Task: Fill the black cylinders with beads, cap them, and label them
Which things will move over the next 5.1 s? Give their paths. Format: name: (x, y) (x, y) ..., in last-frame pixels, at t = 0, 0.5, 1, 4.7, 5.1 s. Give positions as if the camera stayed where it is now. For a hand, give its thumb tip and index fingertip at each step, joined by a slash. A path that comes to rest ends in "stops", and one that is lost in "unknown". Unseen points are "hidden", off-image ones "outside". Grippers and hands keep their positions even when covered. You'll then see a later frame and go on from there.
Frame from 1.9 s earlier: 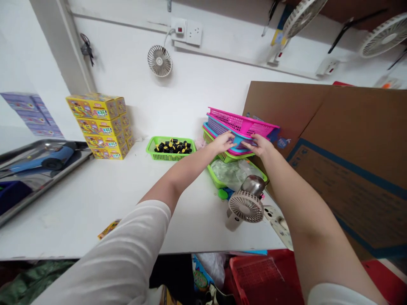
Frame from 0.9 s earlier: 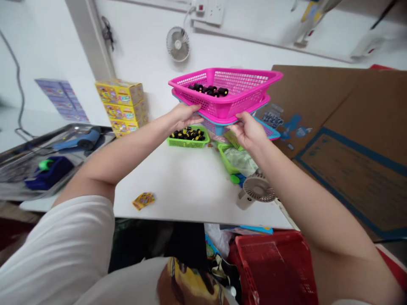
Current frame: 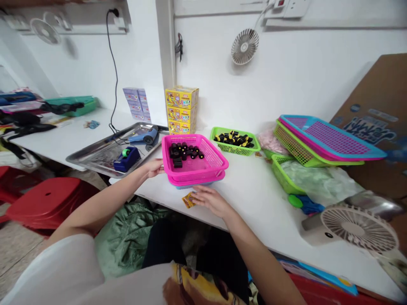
stacked pink and blue baskets with black cylinders: (193, 159) (186, 160) (183, 154) (177, 159) (177, 159)
blue plastic basket: (331, 136) (331, 136) (331, 136) (321, 118) (326, 118)
empty pink plastic basket: (321, 148) (321, 148) (321, 148) (319, 134) (324, 134)
left hand: (172, 157)/(172, 161) (166, 154)/(166, 158) (161, 142)/(170, 145) (157, 188)/(154, 186) (155, 182)/(150, 182)
right hand: (197, 192)/(200, 188) (217, 165)/(215, 169) (208, 154)/(209, 156) (332, 133)/(338, 128) (337, 138)/(346, 133)

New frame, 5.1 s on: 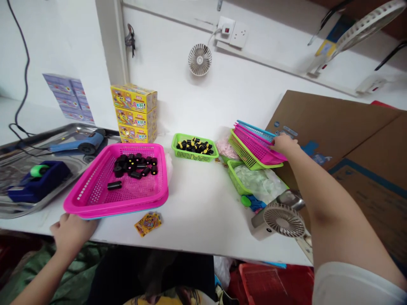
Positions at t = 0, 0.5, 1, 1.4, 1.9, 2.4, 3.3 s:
blue plastic basket: (261, 133) (273, 123) (264, 105) (215, 158) (209, 178) (207, 182) (243, 136)
empty pink plastic basket: (261, 144) (270, 135) (253, 127) (204, 177) (196, 193) (189, 195) (202, 188)
right hand: (268, 148)/(273, 144) (284, 126)/(283, 128) (270, 127)/(275, 127) (226, 187)/(224, 186) (211, 207)/(209, 206) (198, 210)/(201, 199) (256, 148)/(251, 143)

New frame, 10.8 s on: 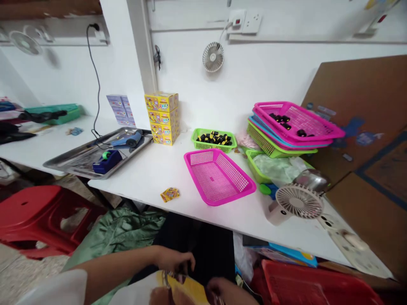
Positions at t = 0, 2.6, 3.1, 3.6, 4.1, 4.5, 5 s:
green basket of yellow-capped cylinders: (214, 140) (213, 142) (211, 164) (214, 173) stops
left hand: (180, 300)/(186, 274) (131, 208)/(125, 212) (142, 264)/(149, 263) (158, 244)/(156, 239) (166, 201)/(169, 200) (173, 202)/(174, 198) (171, 204)/(175, 201)
right hand: (207, 297)/(207, 297) (205, 148)/(209, 149) (229, 169)/(231, 176) (256, 205)/(251, 207) outside (215, 287)/(221, 288) (191, 239)/(185, 243)

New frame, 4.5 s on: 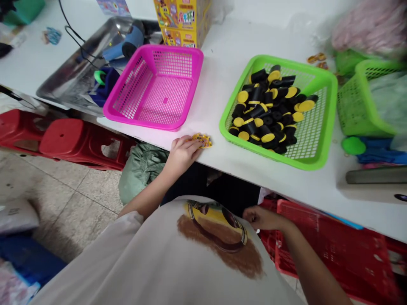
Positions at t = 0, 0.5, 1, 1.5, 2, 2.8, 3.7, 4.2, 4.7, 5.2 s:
pile of yellow labels: (202, 141) (202, 141) (202, 141) (211, 132) (215, 130) stops
yellow label: hidden hidden (226, 172) (241, 188) (223, 166) (264, 90) (264, 90) (283, 103) (264, 120) (259, 123)
black cylinder with yellow cap: hidden hidden hidden hidden hidden hidden (290, 80) (303, 99) (273, 115) (262, 120)
left hand: (201, 149)/(202, 144) (200, 153)/(205, 149) (199, 161)/(206, 153) (204, 143)/(211, 139) (228, 170)/(223, 154) (255, 91)/(269, 47) (266, 96)/(271, 47) (293, 112)/(289, 58) (285, 134)/(276, 103) (276, 141)/(277, 103)
right hand: (243, 226)/(245, 223) (228, 198)/(220, 198) (223, 173)/(220, 177) (246, 186)/(239, 186) (245, 154)/(242, 147) (267, 101)/(275, 100) (277, 96)/(304, 97) (295, 108)/(299, 107) (254, 131)/(279, 108) (248, 136)/(260, 122)

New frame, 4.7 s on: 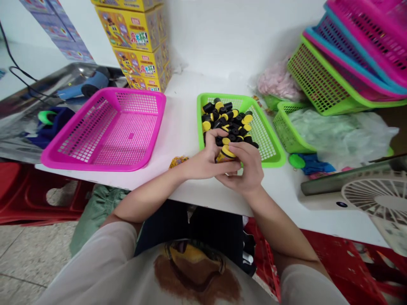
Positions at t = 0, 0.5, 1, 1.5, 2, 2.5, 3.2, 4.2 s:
yellow label: (221, 158) (218, 160) (221, 161) (128, 147) (138, 153) (140, 158) stops
black cylinder with yellow cap: (227, 152) (220, 157) (225, 157) (128, 147) (138, 153) (140, 158) stops
left hand: (241, 168)/(229, 140) (237, 174)/(230, 140) (233, 165)/(228, 144) (139, 152)/(127, 145) (139, 159)/(140, 158) (182, 174)/(188, 165) (204, 155)/(205, 153) unknown
right hand: (218, 165)/(229, 148) (213, 170)/(218, 159) (218, 163)/(220, 155) (225, 148)/(224, 147) (221, 158)/(226, 159) (230, 140)/(233, 137) (228, 141)/(229, 132) (251, 135)/(243, 129)

